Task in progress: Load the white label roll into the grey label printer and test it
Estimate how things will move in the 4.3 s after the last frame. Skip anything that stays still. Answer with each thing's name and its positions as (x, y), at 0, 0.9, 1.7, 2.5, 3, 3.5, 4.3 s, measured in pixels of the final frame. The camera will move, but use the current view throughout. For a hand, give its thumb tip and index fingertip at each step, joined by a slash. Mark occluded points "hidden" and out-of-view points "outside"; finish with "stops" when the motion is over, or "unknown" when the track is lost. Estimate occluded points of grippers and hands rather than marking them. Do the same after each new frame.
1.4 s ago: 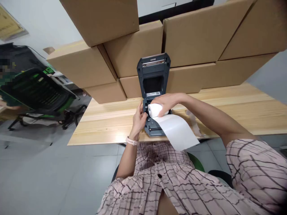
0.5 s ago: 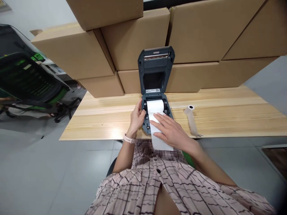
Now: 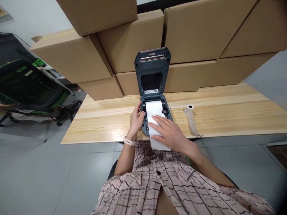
grey label printer lid: (152, 71) (152, 71) (153, 74) (155, 111) stops
left hand: (143, 112)/(143, 101) (149, 115)/(140, 105) (154, 131)/(140, 115) (150, 120)/(141, 110) (146, 134)/(139, 127) unknown
right hand: (151, 137)/(149, 124) (151, 140)/(148, 125) (184, 49)/(161, 55) (167, 118)/(171, 103) (167, 118)/(170, 102) (167, 119)/(166, 106) (174, 127)/(167, 108)

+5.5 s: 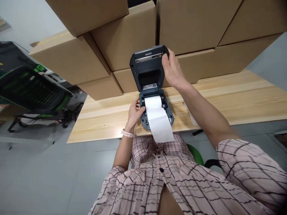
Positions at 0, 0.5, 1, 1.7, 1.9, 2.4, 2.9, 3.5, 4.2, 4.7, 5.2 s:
large white label roll: (153, 103) (153, 103) (153, 104) (180, 87) (175, 91) stops
small white paper roll with black core: (188, 102) (188, 102) (188, 102) (188, 102) (188, 102) (188, 102) (199, 102) (153, 109) stops
right hand: (162, 56)/(161, 47) (158, 76)/(159, 66) (152, 111)/(144, 101) (179, 90)/(174, 79) (175, 94)/(171, 84) (189, 98)/(184, 88) (194, 107)/(180, 98) (152, 112)/(144, 107) (166, 138)/(148, 116) (158, 122)/(151, 121) (160, 122)/(151, 121)

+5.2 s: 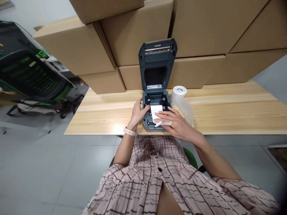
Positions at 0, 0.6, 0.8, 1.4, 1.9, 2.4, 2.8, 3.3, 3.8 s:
grey label printer lid: (157, 63) (157, 63) (157, 63) (156, 65) (159, 107) (159, 107) (158, 108) (158, 108) (159, 101)
right hand: (162, 125)/(153, 123) (162, 125)/(153, 124) (162, 125)/(153, 123) (191, 36)/(173, 50) (173, 110)/(161, 103) (170, 117)/(161, 108) (170, 117)/(161, 109) (169, 118)/(158, 113) (182, 117)/(177, 102)

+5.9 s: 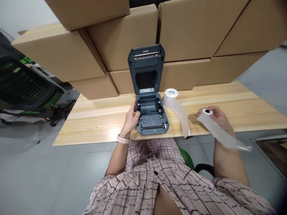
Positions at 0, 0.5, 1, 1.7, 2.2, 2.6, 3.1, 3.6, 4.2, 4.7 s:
grey label printer lid: (146, 68) (146, 68) (146, 68) (146, 68) (146, 68) (146, 68) (146, 68) (146, 68) (146, 68) (151, 109)
large white label roll: (170, 97) (170, 97) (176, 92) (149, 108) (148, 109) (149, 106) stops
small white paper roll with black core: (206, 115) (181, 109) stops
right hand: (208, 115)/(208, 112) (182, 105)/(181, 99) (173, 91)/(169, 84) (145, 116)/(144, 108) (144, 117)/(140, 107) (149, 140)/(143, 126) (146, 141)/(142, 126) (147, 142)/(142, 128) (180, 35)/(153, 46) (170, 125)/(157, 112)

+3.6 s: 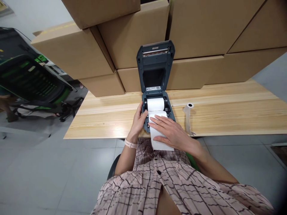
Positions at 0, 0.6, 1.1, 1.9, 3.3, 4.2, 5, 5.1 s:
grey label printer lid: (155, 65) (154, 65) (158, 107) (158, 109) (157, 109) (157, 109) (153, 69) (154, 67)
left hand: (148, 111)/(144, 101) (154, 125)/(140, 111) (156, 130)/(138, 111) (151, 121)/(139, 109) (140, 130)/(143, 138) (140, 125)/(141, 113) (147, 109)/(143, 100) (146, 110)/(143, 102)
right hand: (153, 140)/(148, 126) (192, 29)/(162, 43) (178, 124)/(164, 110) (168, 120)/(177, 104) (160, 119)/(156, 116) (176, 122)/(174, 107) (170, 45)/(169, 34) (162, 50)/(171, 31)

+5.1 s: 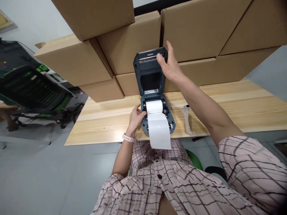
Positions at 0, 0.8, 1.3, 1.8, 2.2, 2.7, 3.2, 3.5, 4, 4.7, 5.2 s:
large white label roll: (154, 107) (154, 107) (181, 85) (173, 95) stops
small white paper roll with black core: (186, 109) (186, 109) (186, 109) (186, 109) (187, 109) (154, 113) stops
left hand: (145, 112)/(142, 105) (144, 113)/(147, 109) (145, 113)/(147, 108) (145, 113)/(148, 107) (145, 113)/(148, 107) (146, 113)/(147, 106) (146, 111)/(144, 105) stops
right hand: (157, 55)/(165, 38) (157, 114)/(143, 99) (177, 92)/(176, 77) (178, 100)/(176, 87) (187, 114)/(182, 108) (153, 115)/(146, 110) (153, 120)/(146, 108) (155, 122)/(149, 113) (153, 126)/(149, 119) (156, 129)/(151, 124) (157, 129)/(152, 125)

